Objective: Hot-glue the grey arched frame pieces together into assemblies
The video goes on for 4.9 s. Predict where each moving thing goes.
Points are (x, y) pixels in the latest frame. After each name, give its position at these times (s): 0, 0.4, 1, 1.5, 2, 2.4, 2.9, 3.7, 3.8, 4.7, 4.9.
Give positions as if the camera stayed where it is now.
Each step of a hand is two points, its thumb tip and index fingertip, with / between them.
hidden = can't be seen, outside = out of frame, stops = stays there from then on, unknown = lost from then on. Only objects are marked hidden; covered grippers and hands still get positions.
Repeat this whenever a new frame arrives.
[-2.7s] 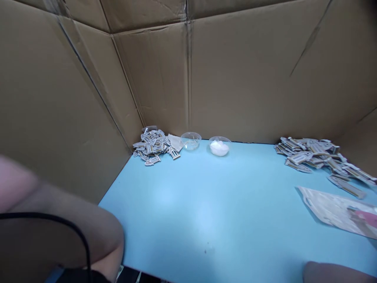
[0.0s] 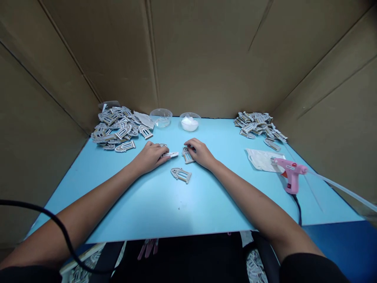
grey arched frame piece: hidden (162, 150) (153, 148) (150, 147) (159, 148) (164, 149) stops
grey arched frame piece: (187, 156) (185, 154) (182, 151) (182, 151) (181, 152) (183, 148) stops
grey arched frame piece: (181, 175) (181, 175) (179, 176) (196, 152) (191, 150) (192, 149) (195, 146) stops
grey arched frame piece: hidden hidden hidden (145, 169) (145, 169) (145, 169) (151, 168) (162, 168) stops
left hand: (169, 156)/(167, 155) (165, 151)/(160, 152) (156, 151)/(158, 144) (158, 150)/(152, 140) (161, 152)/(162, 150) (160, 153)/(157, 148) (164, 159)/(158, 156) (169, 161)/(160, 153) (164, 154)/(155, 148) (145, 142)/(131, 125) (141, 141)/(134, 131)
right hand: (190, 148)/(183, 147) (183, 156)/(181, 158) (174, 174)/(178, 176) (195, 150)/(195, 155) (185, 154)/(185, 151) (185, 153)/(186, 151) (176, 157)/(178, 155) (178, 155)/(177, 151) (179, 155)/(177, 151) (182, 154)/(180, 150) (182, 154)/(180, 150)

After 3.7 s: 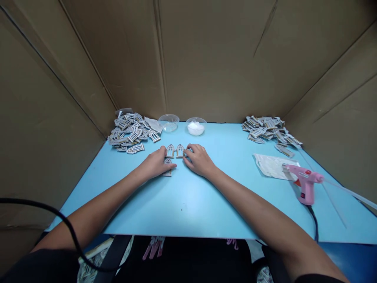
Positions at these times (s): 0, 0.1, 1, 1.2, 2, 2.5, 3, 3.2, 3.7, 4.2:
grey arched frame piece: hidden hidden hidden hidden (175, 157) (177, 160) (179, 168) stops
grey arched frame piece: hidden hidden hidden hidden (179, 159) (193, 150) (193, 158) (193, 163) (194, 168) (189, 171)
grey arched frame piece: hidden hidden hidden hidden (180, 159) (194, 151) (194, 159) (197, 172) hidden hidden
left hand: (174, 163)/(167, 155) (170, 156)/(163, 150) (153, 145)/(142, 129) (150, 144)/(144, 134) (181, 165)/(181, 153) (180, 166)/(186, 161) (182, 180)/(186, 169) (183, 185)/(187, 166) (183, 184)/(184, 165) (183, 180)/(183, 164)
right hand: (184, 157)/(183, 154) (184, 157)/(183, 154) (188, 157)/(185, 153) (188, 157)/(185, 153) (181, 164)/(180, 159) (189, 152)/(198, 152) (189, 161)/(197, 160) (190, 167)/(197, 164) (194, 172)/(194, 167) (194, 172)/(189, 178)

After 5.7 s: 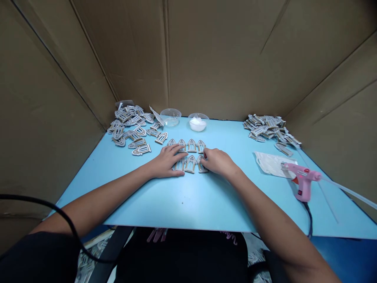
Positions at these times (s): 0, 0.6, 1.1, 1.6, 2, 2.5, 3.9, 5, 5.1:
grey arched frame piece: hidden (159, 135) (161, 138) (159, 140) (165, 141) (185, 156) (167, 185) stops
grey arched frame piece: hidden hidden hidden hidden hidden hidden (146, 150) (166, 148) (173, 154)
left hand: (184, 173)/(188, 154) (157, 139)/(157, 138) (160, 143)/(163, 139) (161, 145)/(161, 138) (166, 144)/(164, 140) (179, 161)/(174, 153) (151, 156)/(149, 146) (170, 158)/(163, 149) (179, 162)/(170, 153)
right hand: (202, 158)/(204, 158) (200, 156)/(201, 156) (189, 162)/(191, 161) (182, 174)/(182, 166) (182, 167)/(183, 163) (181, 160)/(185, 154) (168, 182)/(166, 172) (173, 168)/(175, 156) (173, 168)/(176, 156)

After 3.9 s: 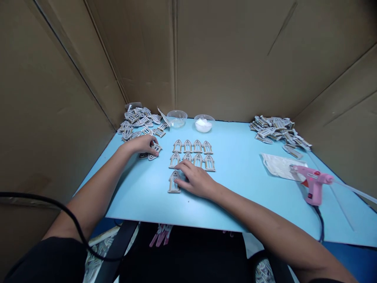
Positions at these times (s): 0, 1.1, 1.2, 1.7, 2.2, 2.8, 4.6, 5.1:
grey arched frame piece: (153, 149) (173, 148) (180, 153) (185, 153) (182, 151) (184, 166) (186, 178) (186, 178)
grey arched frame piece: hidden (192, 162) (193, 159) (193, 166) (193, 150) (205, 170) (200, 182) (200, 182)
grey arched frame piece: hidden hidden hidden hidden hidden hidden (143, 137) (200, 175)
left hand: (159, 155)/(157, 145) (178, 157)/(171, 148) (186, 160)/(177, 152) (194, 155)/(187, 155) (190, 156)/(185, 155) (194, 168)/(193, 161) (150, 142)/(144, 131) (203, 185)/(206, 160)
right hand: (176, 180)/(173, 170) (181, 166)/(182, 155) (181, 166)/(184, 154) (189, 156)/(191, 153) (192, 156)/(192, 150) (200, 172)/(196, 168) unknown

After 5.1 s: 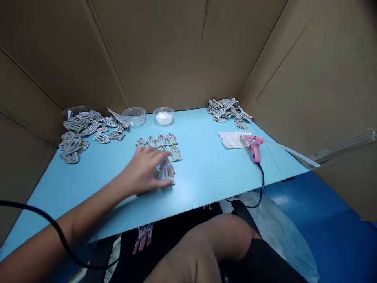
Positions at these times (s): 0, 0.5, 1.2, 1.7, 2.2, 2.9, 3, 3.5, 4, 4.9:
grey arched frame piece: (165, 171) (182, 178) stops
stack of small translucent sheets: hidden hidden hidden hidden (165, 119) (160, 110) (148, 114) (127, 141) (132, 148) (132, 149)
left hand: (168, 179)/(167, 155) (180, 178)/(178, 162) (140, 149)/(142, 142) (148, 153)/(147, 142) (142, 148)/(142, 141) (135, 143)/(129, 135) (135, 143)/(128, 134) (135, 142)/(135, 138) (139, 149)/(138, 145) (135, 148)/(139, 149)

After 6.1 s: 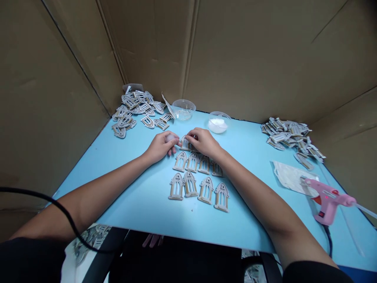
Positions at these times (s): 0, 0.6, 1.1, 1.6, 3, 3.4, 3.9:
left hand: (182, 140)/(179, 141) (181, 137)/(180, 138) (178, 141)/(180, 137) (178, 140)/(180, 139) (183, 142)/(182, 143) (183, 143)/(182, 142) (191, 146)/(183, 148)
right hand: (185, 138)/(184, 142) (200, 145)/(194, 136) (201, 142)/(199, 140) (196, 145)/(195, 143) (206, 143)/(204, 140) (207, 143)/(204, 140) (205, 144)/(203, 145)

